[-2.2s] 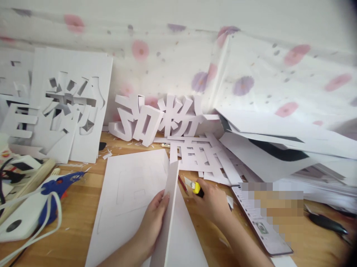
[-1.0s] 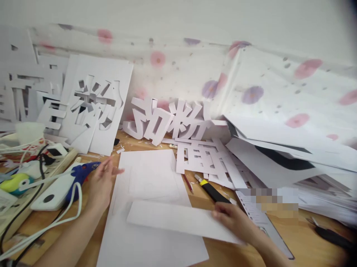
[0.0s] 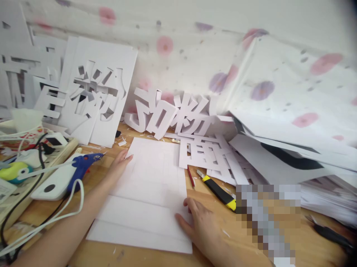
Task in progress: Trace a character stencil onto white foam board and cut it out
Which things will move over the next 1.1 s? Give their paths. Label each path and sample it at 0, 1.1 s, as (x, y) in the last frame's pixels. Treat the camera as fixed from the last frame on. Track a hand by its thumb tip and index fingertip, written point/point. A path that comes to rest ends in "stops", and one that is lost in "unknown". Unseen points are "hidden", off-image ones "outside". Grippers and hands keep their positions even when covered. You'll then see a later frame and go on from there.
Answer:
short white foam strip: (142, 222) (144, 230)
left hand: (132, 155)/(130, 149) (101, 242)/(103, 207)
right hand: (181, 213)/(184, 209) (182, 249)/(177, 222)

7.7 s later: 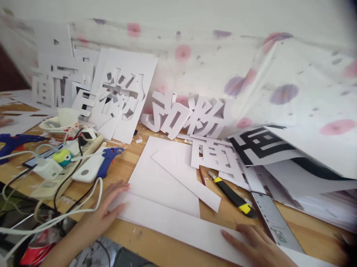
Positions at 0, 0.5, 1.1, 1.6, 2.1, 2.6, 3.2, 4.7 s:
long white foam strip: (201, 234) (183, 227) (172, 218) stops
left hand: (124, 204)/(129, 188) (130, 209)/(139, 185) (122, 204)/(136, 184) (120, 206)/(133, 184) (114, 200)/(121, 176) (112, 198)/(117, 174) stops

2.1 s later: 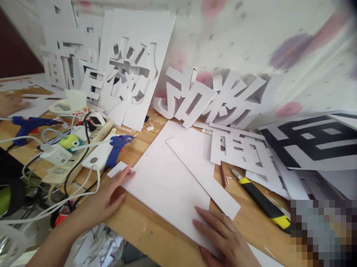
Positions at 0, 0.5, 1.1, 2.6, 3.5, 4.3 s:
left hand: (122, 192)/(129, 168) (120, 190)/(125, 165) (121, 190)/(125, 165) (121, 190)/(126, 165) (121, 190)/(125, 165) (140, 197)/(134, 172)

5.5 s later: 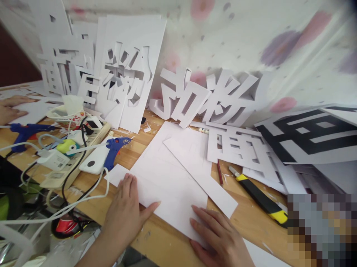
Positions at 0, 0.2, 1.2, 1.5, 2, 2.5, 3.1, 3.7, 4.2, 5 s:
long white foam strip: (181, 220) (181, 221) (181, 223) (181, 222) (181, 222) (184, 220) (189, 220) (190, 220) (189, 219) (187, 220)
left hand: (156, 201)/(136, 176) (156, 201)/(137, 177) (116, 192)/(127, 175) (115, 193)/(127, 173) (156, 202)/(133, 178) (160, 205)/(157, 191) (177, 212)/(157, 190) (165, 239)/(172, 206) (165, 238)/(173, 205) (158, 227)/(172, 204)
right hand: (197, 234)/(192, 223) (198, 233)/(191, 223) (198, 234)/(192, 224) (197, 235)/(192, 224) (197, 235)/(192, 225) (196, 235)/(192, 223) (196, 235)/(191, 223) (197, 225)/(192, 228) (226, 196)/(220, 187) (250, 184)/(253, 180)

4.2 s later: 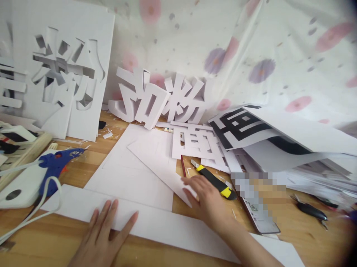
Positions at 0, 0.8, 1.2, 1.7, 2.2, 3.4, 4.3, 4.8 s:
yellow and black utility knife: (213, 180) (213, 177) (164, 191) (108, 190) (103, 191) (114, 194) (129, 197) (138, 199)
long white foam strip: (156, 224) (154, 226) (148, 225) (139, 221) (139, 223) (141, 225) (143, 225) (144, 225)
left hand: (132, 255)/(137, 216) (124, 246)/(135, 215) (110, 235)/(136, 214) (115, 231)/(128, 210) (114, 232)/(125, 214) (124, 238)/(124, 208) (121, 238)/(126, 210) (116, 238)/(126, 211)
right hand: (186, 190)/(181, 183) (206, 174)/(208, 169) (162, 195)/(157, 184) (105, 190)/(109, 192) (101, 194)/(100, 188) (124, 201)/(114, 195) (138, 207)/(140, 209) (143, 206)/(140, 204)

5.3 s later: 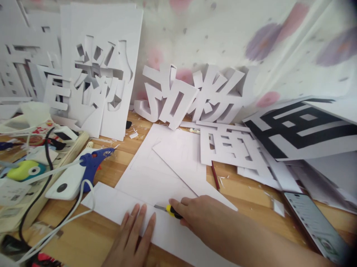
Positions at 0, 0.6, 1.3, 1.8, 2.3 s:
yellow and black utility knife: (178, 213) (179, 214) (183, 215) (189, 219) (199, 224)
left hand: (149, 246)/(157, 218) (156, 252)/(166, 225) (148, 247)/(167, 224) (143, 245)/(166, 223) (144, 246)/(166, 224)
right hand: (185, 221)/(176, 216) (192, 219)/(181, 216) (198, 227)/(194, 228) (200, 228)/(192, 223) (221, 238)/(199, 225)

